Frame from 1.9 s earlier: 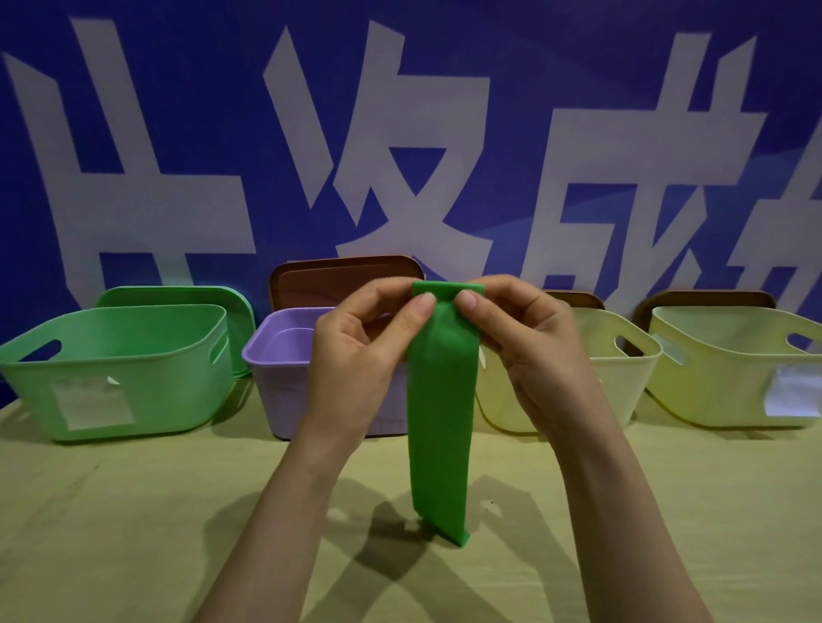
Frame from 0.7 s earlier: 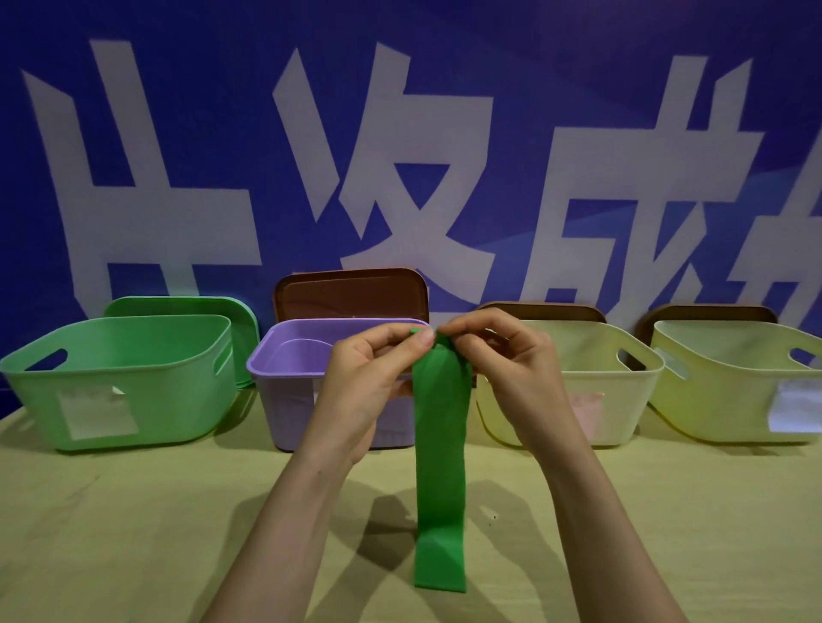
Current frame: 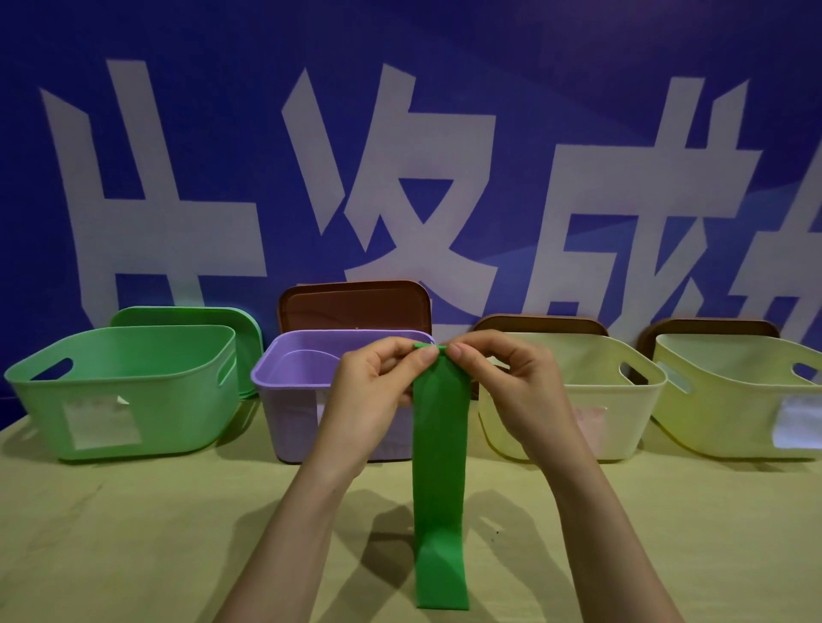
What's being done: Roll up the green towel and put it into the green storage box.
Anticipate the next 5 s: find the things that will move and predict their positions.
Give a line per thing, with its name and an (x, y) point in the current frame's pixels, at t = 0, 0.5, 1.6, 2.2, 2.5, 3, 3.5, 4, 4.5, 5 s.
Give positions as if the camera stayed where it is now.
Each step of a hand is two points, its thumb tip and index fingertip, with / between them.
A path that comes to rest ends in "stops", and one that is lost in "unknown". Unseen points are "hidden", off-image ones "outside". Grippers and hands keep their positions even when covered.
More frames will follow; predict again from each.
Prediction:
green towel: (441, 470) (438, 471) (437, 471) (432, 469) (443, 461) (427, 456) (430, 448) (442, 442) (435, 435) (446, 434)
left hand: (431, 350)/(440, 348) (433, 357)/(443, 349) (437, 363)/(444, 349) (432, 356)/(434, 343) (443, 363)/(440, 342) (437, 358)/(445, 349) (429, 350)/(443, 344) (436, 351)/(444, 338) (430, 351)/(437, 337) (447, 369)/(453, 353)
right hand: (450, 348)/(440, 345) (450, 356)/(445, 346) (452, 355)/(445, 343) (449, 354)/(440, 338) (453, 348)/(442, 340) (447, 363)/(443, 344) (444, 345)/(436, 353) (454, 346)/(443, 335) (452, 351)/(442, 332) (464, 341)/(453, 332)

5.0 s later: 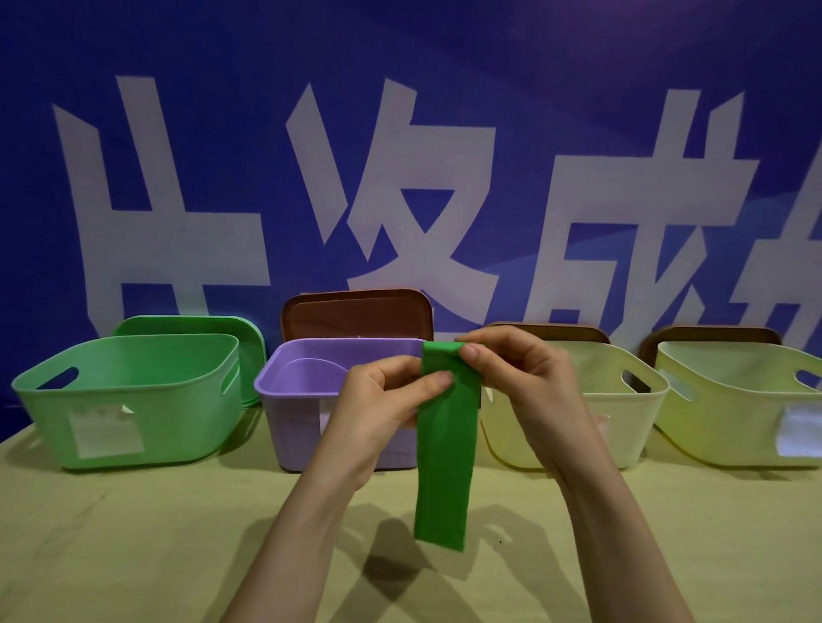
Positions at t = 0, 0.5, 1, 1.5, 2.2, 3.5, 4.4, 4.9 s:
green towel: (448, 443) (444, 443) (451, 436) (440, 438) (443, 429) (440, 411) stops
left hand: (449, 378)/(455, 362) (439, 357)/(448, 357) (438, 365)/(442, 351) (436, 358)/(445, 351) (435, 360)/(440, 344) (436, 359)/(442, 343) (457, 381)/(457, 352) (457, 385)/(449, 363)
right hand: (466, 351)/(455, 341) (452, 378)/(451, 356) (450, 359)/(445, 361) (449, 372)/(451, 349) (454, 351)/(444, 351) (452, 367)/(453, 342) (464, 349)/(451, 351) (456, 359)/(445, 345)

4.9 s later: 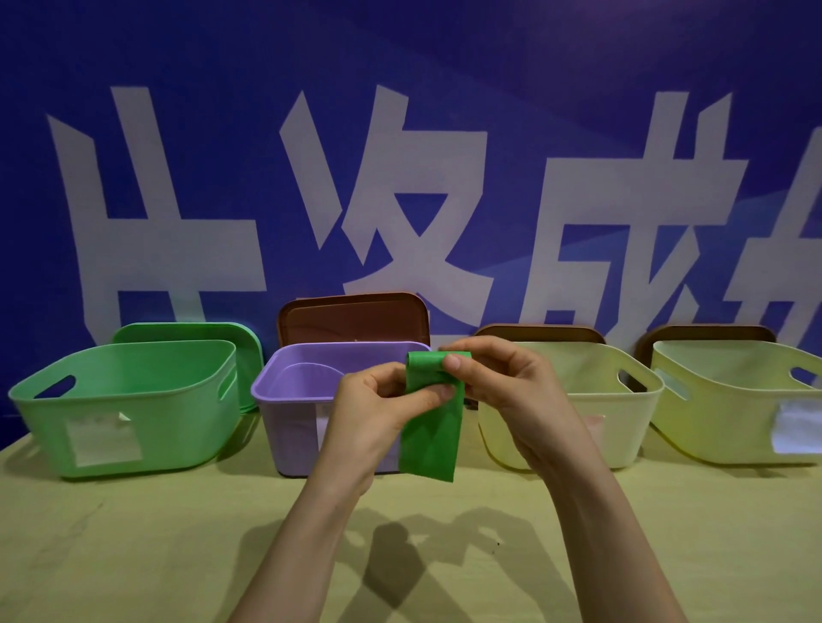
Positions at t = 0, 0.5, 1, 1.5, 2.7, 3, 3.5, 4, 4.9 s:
green towel: (434, 416) (442, 405) (431, 401) (436, 402) (436, 382) (428, 374) (427, 385) (424, 371) (302, 304)
left hand: (450, 388)/(442, 365) (446, 372)/(451, 360) (433, 376)/(419, 352) (437, 389)/(440, 368) (435, 392)/(438, 372) (436, 383)/(435, 368) (423, 378)/(430, 370) (425, 384)/(422, 358) (306, 352)/(304, 321)
right hand: (448, 361)/(438, 348) (447, 382)/(451, 354) (442, 365)/(429, 364) (437, 368)/(432, 351) (444, 362)/(436, 352) (434, 382)/(435, 356) (436, 361)/(426, 378) (430, 376)/(426, 354) (315, 338)/(311, 308)

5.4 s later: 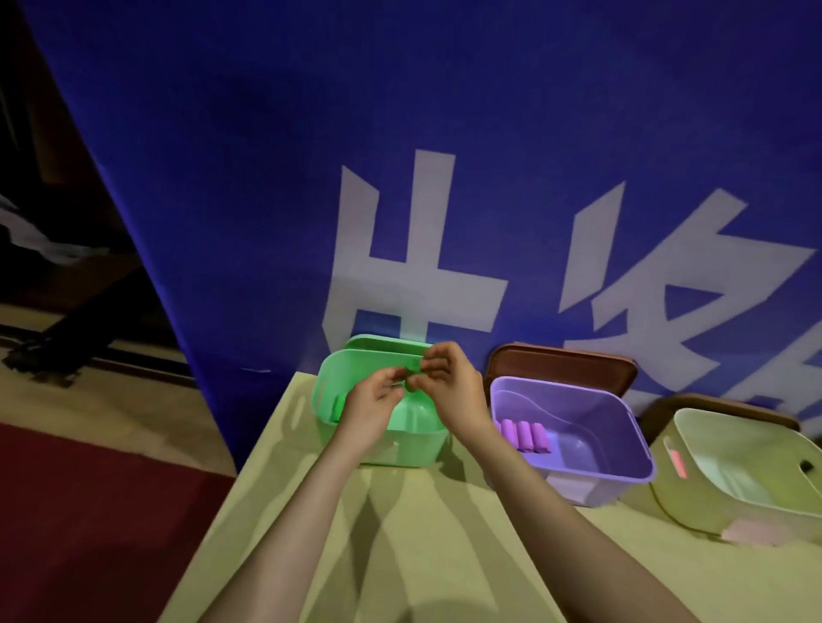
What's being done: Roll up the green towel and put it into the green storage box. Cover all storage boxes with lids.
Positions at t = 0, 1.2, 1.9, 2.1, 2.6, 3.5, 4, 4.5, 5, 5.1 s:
green towel: (407, 378) (377, 408) (381, 399) (381, 399) (381, 399) (381, 399) hidden hidden hidden hidden
green plastic lid: (398, 353) (398, 353) (398, 353) (398, 353) (405, 360) (402, 327) (392, 374) (390, 388) stops
left hand: (401, 391)/(404, 371) (356, 401)/(369, 395) (373, 346)/(378, 343) (340, 320)/(335, 320) (349, 337)/(344, 346) (330, 289)/(343, 307) (334, 364)/(314, 350) (330, 400)/(310, 375) (330, 407)/(316, 374) (332, 405)/(325, 370)
right hand: (411, 382)/(422, 361) (375, 405)/(384, 407) (402, 350)/(402, 350) (450, 325)/(449, 330) (446, 346)/(457, 373) (470, 317)/(459, 334) (441, 376)/(461, 374) (430, 412)/(456, 390) (431, 414)/(454, 388) (431, 405)/(455, 379)

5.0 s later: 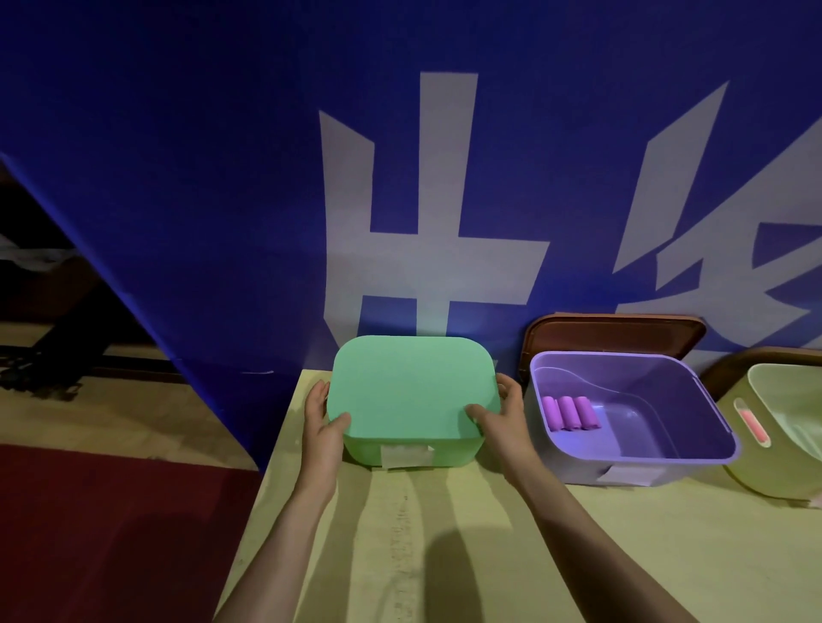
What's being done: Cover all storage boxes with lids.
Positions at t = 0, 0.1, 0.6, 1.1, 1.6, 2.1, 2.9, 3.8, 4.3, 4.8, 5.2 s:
reddish-brown ridged lid: (611, 347) (611, 347) (611, 347) (611, 347) (611, 347) (615, 346) (649, 317) (644, 403) stops
left hand: (348, 417)/(326, 379) (350, 414)/(335, 372) (350, 349)/(344, 369) (351, 348)/(343, 347) (516, 341)/(503, 332) (547, 313)/(538, 347) (553, 293)/(552, 299) (562, 430)/(548, 398) (564, 442)/(546, 404) (556, 434)/(543, 404) (554, 434)/(547, 406)
right hand: (467, 410)/(490, 375) (465, 399)/(488, 363) (468, 342)/(476, 352) (472, 341)/(476, 353) (595, 328)/(590, 326) (710, 316)/(689, 332) (755, 289)/(717, 310) (722, 430)/(726, 406) (729, 433)/(732, 411) (726, 421)/(725, 400) (722, 415)/(717, 396)

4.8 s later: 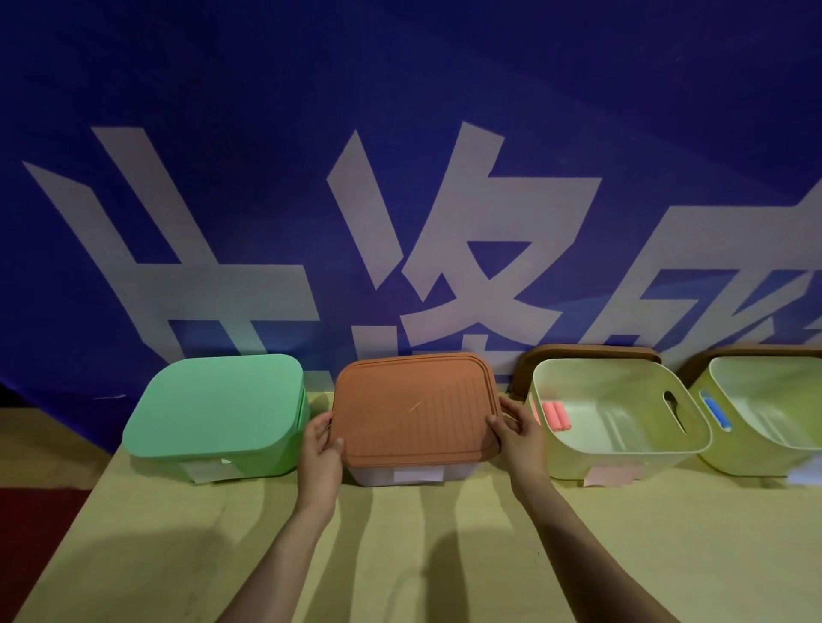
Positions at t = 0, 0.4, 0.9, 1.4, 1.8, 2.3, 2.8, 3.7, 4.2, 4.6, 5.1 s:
left hand: (336, 438)/(332, 411) (336, 439)/(334, 412) (365, 422)/(369, 391) (392, 385)/(351, 364) (394, 376)/(343, 356) (352, 354)/(361, 373) (361, 360)/(350, 357) (411, 393)/(385, 363) (566, 378)/(542, 365) (516, 352)/(503, 379) (545, 340)/(552, 366)
right hand: (491, 414)/(498, 395) (490, 409)/(493, 392) (488, 404)/(490, 387) (470, 344)/(470, 369) (471, 347)/(471, 371) (471, 348)/(468, 373) (472, 348)/(467, 372) (476, 366)/(476, 363) (651, 358)/(646, 355) (663, 348)/(654, 360) (661, 331)/(642, 339)

